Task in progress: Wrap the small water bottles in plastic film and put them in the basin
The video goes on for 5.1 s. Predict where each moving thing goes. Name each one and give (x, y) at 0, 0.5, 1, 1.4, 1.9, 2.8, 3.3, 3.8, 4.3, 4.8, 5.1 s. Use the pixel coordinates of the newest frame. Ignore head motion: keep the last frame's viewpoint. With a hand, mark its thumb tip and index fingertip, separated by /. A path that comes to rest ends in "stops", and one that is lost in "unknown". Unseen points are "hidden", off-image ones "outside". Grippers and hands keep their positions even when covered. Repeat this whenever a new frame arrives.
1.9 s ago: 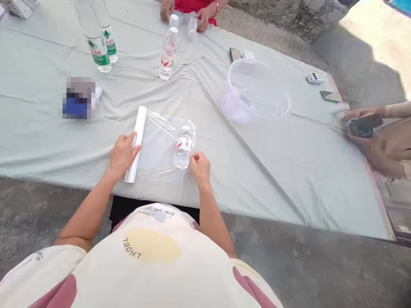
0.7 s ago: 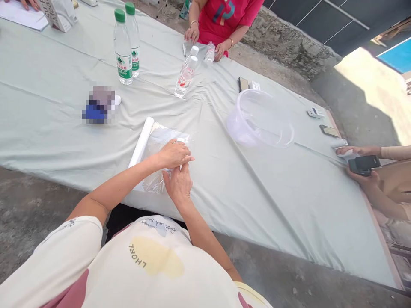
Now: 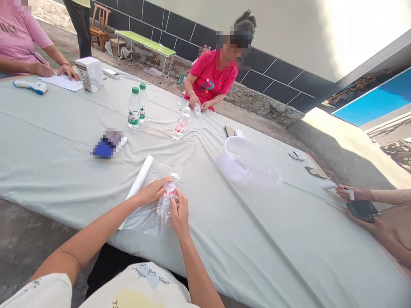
white roll of plastic film: (136, 190) (133, 188) (115, 181) (115, 176) (118, 175) (163, 193) (158, 194) (155, 199) (158, 194) (154, 195) (131, 184)
small red-label water bottle: (167, 198) (157, 189) (153, 192) (148, 183) (146, 185) (193, 201) (192, 204) (192, 204) (193, 197) (187, 197) (188, 201)
clear plastic film sheet: (156, 201) (150, 196) (141, 192) (136, 189) (137, 186) (182, 206) (177, 204) (177, 209) (181, 205) (176, 203) (187, 202)
left hand: (166, 188)/(174, 180) (138, 192)/(135, 176) (115, 184)/(123, 177) (111, 188)/(113, 174) (118, 182)/(116, 173) (164, 192)/(156, 179) (182, 169)/(182, 170) (177, 167)/(178, 164) (168, 183)/(158, 182) (159, 180)/(155, 186) (128, 171)/(128, 177)
right hand: (175, 197)/(176, 187) (147, 191)/(151, 182) (148, 189)/(150, 176) (139, 181)/(139, 174) (138, 182)/(154, 167) (190, 191)/(198, 182) (189, 172)/(188, 169) (193, 173)/(195, 168) (192, 197)/(202, 191) (182, 197)/(186, 184) (183, 197)/(188, 184)

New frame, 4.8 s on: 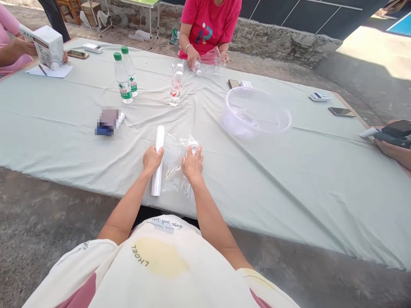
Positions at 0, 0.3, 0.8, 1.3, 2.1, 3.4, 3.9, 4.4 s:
white roll of plastic film: (158, 161) (135, 155) (126, 124) (138, 113) (137, 117) stops
small red-label water bottle: (191, 160) (192, 162) (192, 160) (190, 159) (178, 157) (213, 100) stops
clear plastic film sheet: (180, 165) (189, 162) (188, 163) (186, 163) (178, 156) (213, 100) stops
left hand: (161, 148)/(159, 154) (130, 144)/(132, 150) (134, 121)/(123, 119) (147, 116)/(138, 103) (174, 173)/(176, 161) (192, 146)/(196, 147) stops
right hand: (184, 159)/(187, 148) (186, 158)/(190, 148) (189, 160)/(191, 147) (184, 155)/(188, 147) (187, 139)/(182, 141) (210, 87)/(216, 86) (219, 73)/(218, 70) unknown

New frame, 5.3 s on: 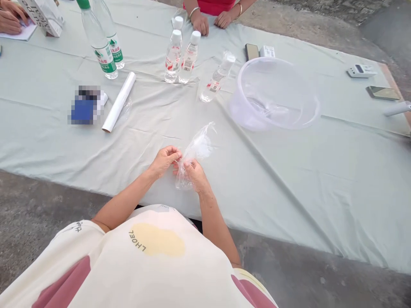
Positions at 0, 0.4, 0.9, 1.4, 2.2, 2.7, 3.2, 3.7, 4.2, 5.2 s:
clear plastic film sheet: (194, 154) (180, 156) (176, 152) (212, 158) (214, 158) (205, 154) (197, 167) (188, 160) (186, 172) (184, 162)
left hand: (184, 154)/(179, 156) (176, 155)/(171, 158) (155, 148)/(154, 148) (195, 156)/(189, 157) (183, 144)/(181, 150) (183, 153)/(178, 149) (193, 163)/(194, 176) (171, 148)/(171, 146) (172, 166)/(171, 166) (143, 136)/(144, 130)
right hand: (182, 161)/(180, 161) (181, 161)/(181, 165) (197, 158)/(196, 162) (207, 161)/(210, 161) (205, 161)/(200, 156) (208, 164)/(208, 155) (206, 166)/(202, 163) (212, 169)/(210, 168) (196, 165)/(192, 161) (178, 163)/(180, 154)

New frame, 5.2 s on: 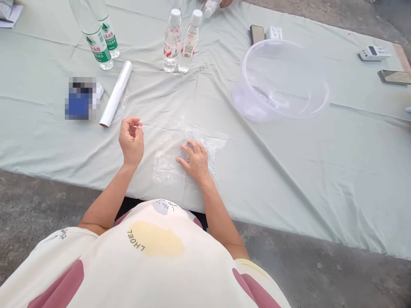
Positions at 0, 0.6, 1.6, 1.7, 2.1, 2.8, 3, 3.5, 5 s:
small red-label water bottle: (189, 43) (189, 43) (191, 123) (191, 135) (165, 151) (162, 149) (161, 152) (161, 152) (192, 164)
clear plastic film sheet: (186, 156) (189, 157) (184, 159) (184, 159) (184, 159) (184, 159) (181, 161) (179, 165) (195, 166)
left hand: (142, 130)/(143, 124) (168, 164)/(167, 138) (170, 166)/(167, 133) (170, 165)/(166, 133) (168, 162)/(163, 132) (146, 168)/(141, 159) (145, 168)/(145, 169) (151, 171)/(154, 172) (197, 211)/(210, 196)
right hand: (179, 157)/(181, 147) (218, 150)/(216, 145) unknown

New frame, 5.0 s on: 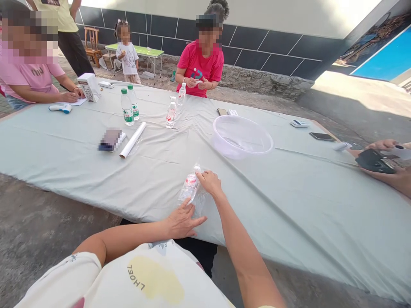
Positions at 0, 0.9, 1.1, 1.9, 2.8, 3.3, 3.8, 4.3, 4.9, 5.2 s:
small red-label water bottle: (189, 187) (209, 183) (213, 183) (190, 139) (194, 95) stops
clear plastic film sheet: (192, 191) (209, 187) (213, 186) (190, 142) (194, 94) stops
clear plastic film sheet: hidden hidden hidden hidden hidden (239, 143) (225, 145) (205, 148) (181, 159) (181, 160)
left hand: (196, 235)/(206, 216) (213, 208)/(207, 185) (216, 220)/(217, 192) (173, 152)/(187, 151) (189, 166)/(192, 167) (188, 167)/(192, 167) (195, 174)/(195, 176) (192, 148)/(195, 159) (180, 154)/(180, 156) (173, 156)/(171, 159)
right hand: (197, 173)/(199, 178) (225, 173)/(225, 170) (217, 175)/(215, 172) (212, 137)/(209, 147) (219, 108)/(220, 110) (245, 146)/(243, 145) unknown

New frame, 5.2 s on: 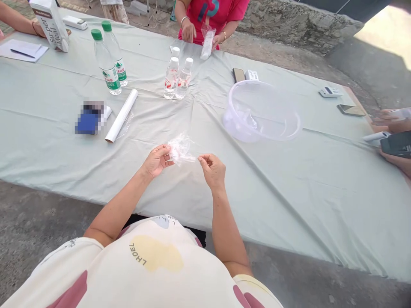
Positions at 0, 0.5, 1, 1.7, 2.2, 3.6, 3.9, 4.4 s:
small red-label water bottle: (184, 80) (184, 80) (184, 80) (184, 80) (184, 80) (186, 78) (191, 88) (173, 157)
clear plastic film sheet: (181, 150) (181, 173) (199, 167) (187, 162) (189, 159) (190, 162) stops
left hand: (172, 147)/(168, 149) (184, 162)/(180, 164) (159, 180)/(159, 174) (178, 145)/(173, 150) (152, 153)/(149, 153) (166, 176)/(175, 150) (165, 176)/(176, 147) (165, 173)/(174, 143)
right hand: (201, 157)/(200, 160) (191, 153)/(191, 153) (213, 142)/(211, 142) (197, 149)/(191, 156) (211, 157)/(210, 158) (179, 92)/(188, 78) (186, 96)/(191, 93) (174, 162)/(175, 162)

